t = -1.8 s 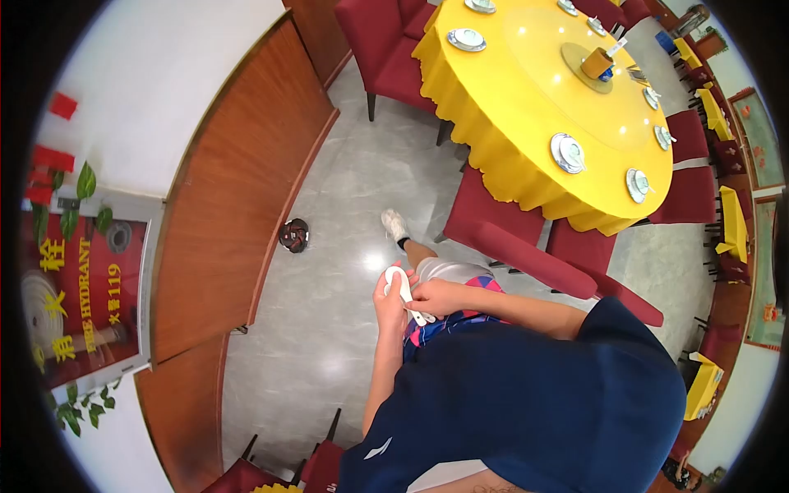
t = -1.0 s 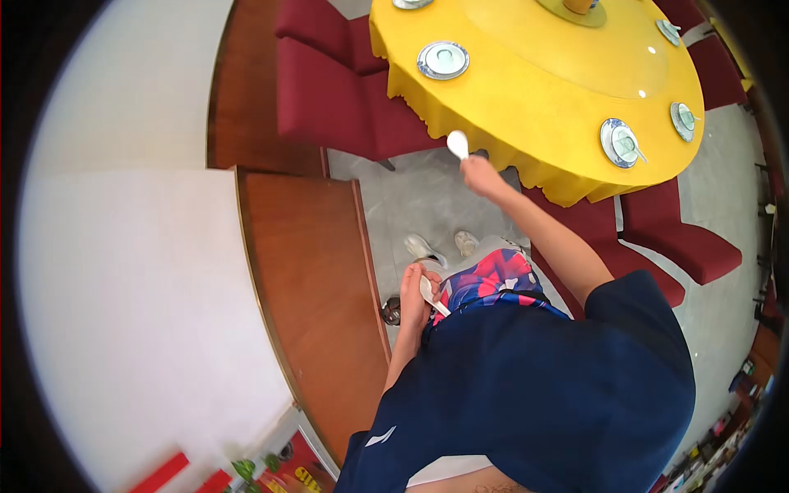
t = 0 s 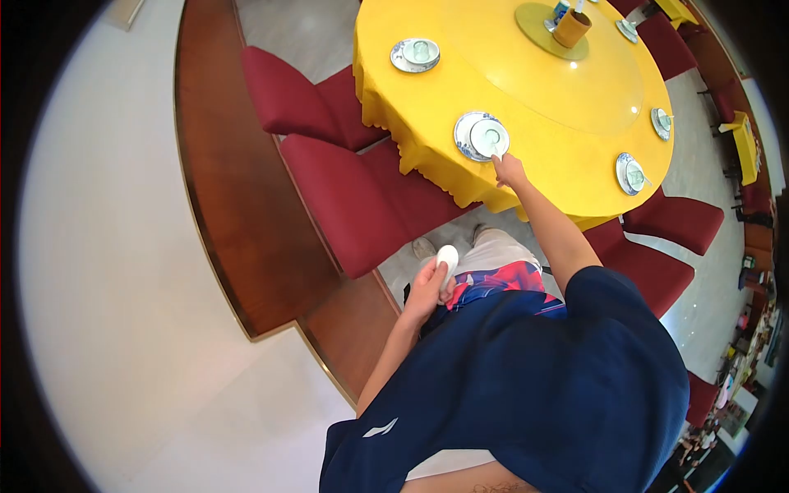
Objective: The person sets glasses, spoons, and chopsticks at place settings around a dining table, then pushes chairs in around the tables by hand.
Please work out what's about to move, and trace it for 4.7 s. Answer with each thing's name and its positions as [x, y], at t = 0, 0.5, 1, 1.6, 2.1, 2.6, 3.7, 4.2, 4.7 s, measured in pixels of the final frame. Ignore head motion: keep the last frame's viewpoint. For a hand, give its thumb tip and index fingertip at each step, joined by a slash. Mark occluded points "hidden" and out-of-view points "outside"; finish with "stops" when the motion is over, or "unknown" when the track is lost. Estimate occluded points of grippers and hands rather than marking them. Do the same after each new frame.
white ceramic soup spoon: [446, 263] [426, 138] [414, 53] [421, 56] [416, 60] stops
left hand: [444, 264]/[454, 263] [428, 143]/[429, 148] [413, 54]/[417, 59] [420, 58]/[411, 60] [422, 104]/[417, 112] [515, 249]/[511, 262] [683, 300]/[677, 301] [708, 276]/[701, 279] [727, 247]/[722, 254]
right hand: [493, 156]/[499, 167] [542, 213]/[542, 216] [577, 261]/[572, 263] [533, 340]/[527, 340] [539, 316]/[534, 316] [537, 369]/[533, 364] [643, 388]/[639, 386] [684, 342]/[680, 339] [716, 296]/[713, 293]

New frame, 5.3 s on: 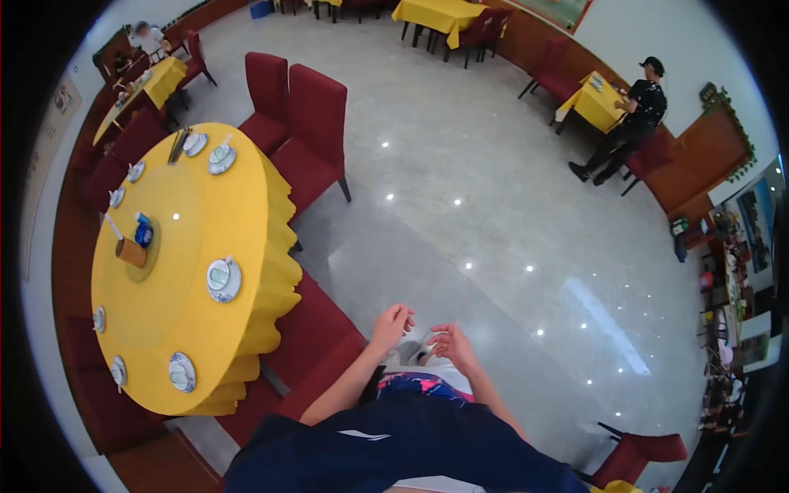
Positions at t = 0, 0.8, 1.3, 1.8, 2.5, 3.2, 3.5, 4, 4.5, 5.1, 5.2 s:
left hand: [405, 308]/[411, 315] [421, 142]/[425, 145] [383, 81]/[388, 86] [363, 55]/[367, 59] [336, 39]/[341, 41] [283, 33]/[288, 33] [264, 34]/[270, 33] [237, 47]/[242, 45] [209, 67]/[211, 64] [196, 78]/[199, 75] [197, 75]/[201, 75]
right hand: [456, 321]/[435, 329] [461, 137]/[463, 149] [416, 77]/[416, 84] [392, 44]/[395, 49] [353, 27]/[355, 29] [299, 23]/[302, 25] [278, 21]/[280, 22] [245, 35]/[249, 35] [205, 54]/[210, 54] [180, 79]/[184, 76] [182, 76]/[183, 74]

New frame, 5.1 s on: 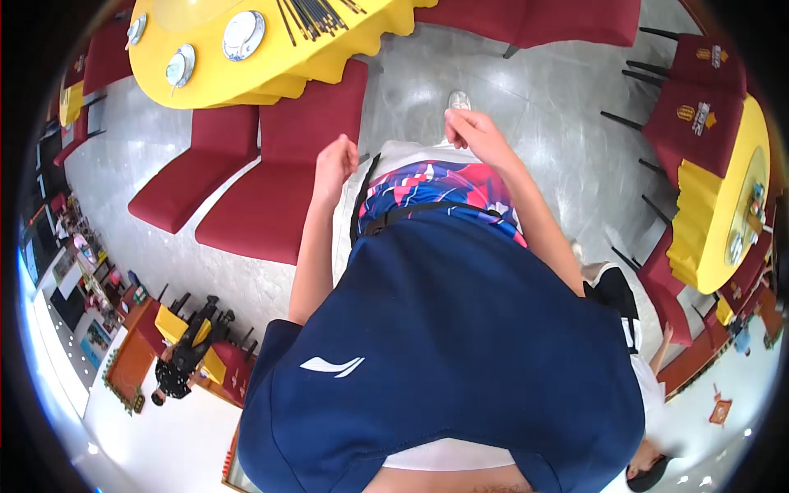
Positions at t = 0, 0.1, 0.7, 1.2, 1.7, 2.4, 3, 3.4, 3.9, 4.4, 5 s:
bundle of black chopsticks: [313, 15] [313, 15] [313, 15] [313, 15] [313, 15] [296, 7] [312, 21] [321, 26] [302, 27] [302, 23] [309, 15]
left hand: [344, 138]/[354, 157] [384, 156]/[382, 165] [352, 76]/[349, 85] [332, 65]/[332, 74] [281, 56]/[284, 65] [295, 7]/[274, 16] [302, 11]/[285, 21] [304, 13]/[287, 19] [300, 8]/[289, 16] [307, 7]/[297, 11] [315, 5]/[295, 9]
right hand: [451, 115]/[455, 138] [455, 132]/[472, 147] [358, 79]/[376, 76] [304, 75]/[332, 73] outside outside [305, 3]/outside [301, 6]/[309, 0] [298, 6]/[309, 2] [300, 7]/outside [305, 4]/outside

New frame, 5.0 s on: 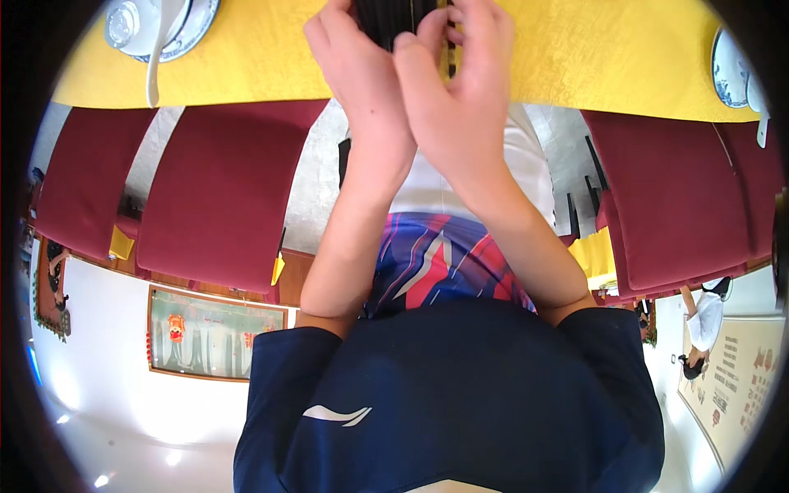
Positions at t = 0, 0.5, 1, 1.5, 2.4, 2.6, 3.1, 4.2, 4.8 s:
bundle of black chopsticks: [392, 20] [404, 5] outside outside outside [549, 27] [769, 175] hidden outside
left hand: [433, 16]/outside [437, 13]/outside [434, 20]/outside [421, 13]/[395, 12] [440, 90]/[425, 62] [530, 73]/[507, 25] unknown
right hand: [419, 30]/outside [429, 6]/outside [410, 34]/outside [396, 36]/outside outside [357, 52]/[490, 87] unknown

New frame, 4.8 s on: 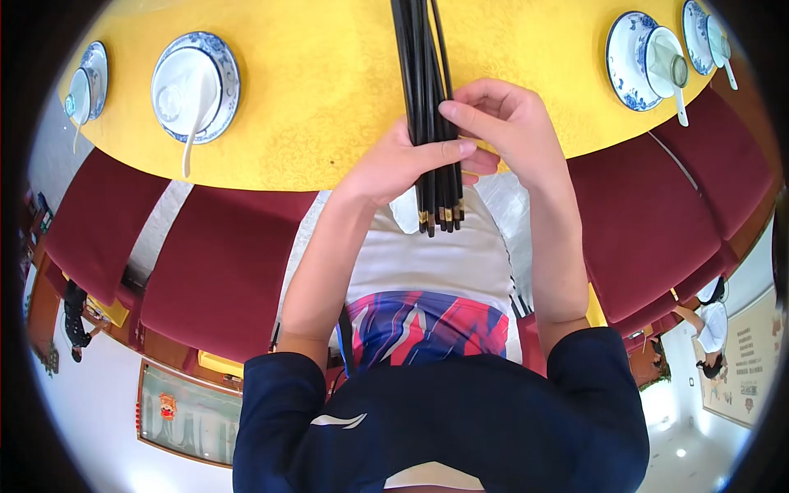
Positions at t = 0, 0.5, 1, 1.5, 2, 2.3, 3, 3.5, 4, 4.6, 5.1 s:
bundle of black chopsticks: [428, 105] [396, 77] [422, 36] [477, 16] [592, 9] [607, 6] [607, 1] [563, 21] [431, 120] [207, 238] [164, 194]
pair of black chopsticks: hidden [487, 89] [506, 78] [536, 66] [614, 60] [624, 59] [627, 51] [640, 54] stops
pair of black chopsticks: hidden hidden hidden hidden hidden hidden hidden hidden [486, 84] [230, 161] [165, 117]
left hand: [475, 143]/[481, 133] [458, 112]/[464, 103] [505, 73]/[496, 65] [529, 46]/[518, 40] [624, 38]/[612, 32] [630, 33]/[620, 28] [631, 23]/[614, 17] [582, 30]/[572, 42] [464, 149]/[460, 153] [235, 251]/[234, 237] [178, 201]/[185, 188]
right hand: [450, 107]/[449, 106] [487, 74]/[480, 74] [511, 96]/[499, 95] [546, 151]/[529, 152] [602, 160]/[588, 154] [621, 142]/[610, 134] [624, 132]/[608, 124] [621, 156]/[611, 162] [482, 90]/[480, 108] [201, 125]/[220, 128] [139, 28]/outside

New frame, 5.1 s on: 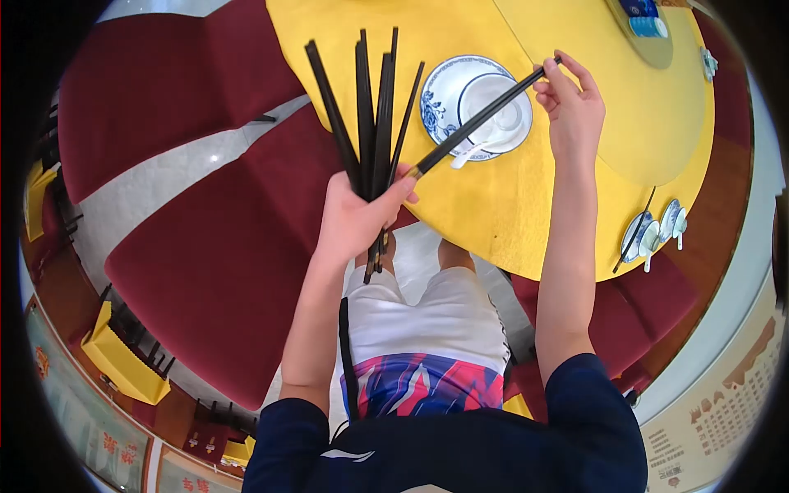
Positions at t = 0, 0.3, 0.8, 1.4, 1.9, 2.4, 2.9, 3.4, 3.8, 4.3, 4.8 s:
bundle of black chopsticks: [370, 154] [358, 136] [353, 141] [289, 200] [502, 395] [481, 408] hidden hidden hidden hidden hidden
pair of black chopsticks: [481, 118] [455, 89] [444, 96] stops
left hand: [407, 181]/[405, 175] [392, 138]/[395, 136] [385, 146]/[387, 143] [320, 193]/[325, 197] [500, 409]/[484, 394] [475, 418]/[468, 406] [395, 459]/[387, 448] [318, 475]/[309, 463] [242, 468]/[233, 451] [153, 454]/[145, 429] [73, 390]/[73, 370]
right hand: [550, 65]/[556, 58] [528, 39]/[527, 40] [506, 45]/[507, 46] [586, 125]/[586, 116] outside outside outside outside outside unknown

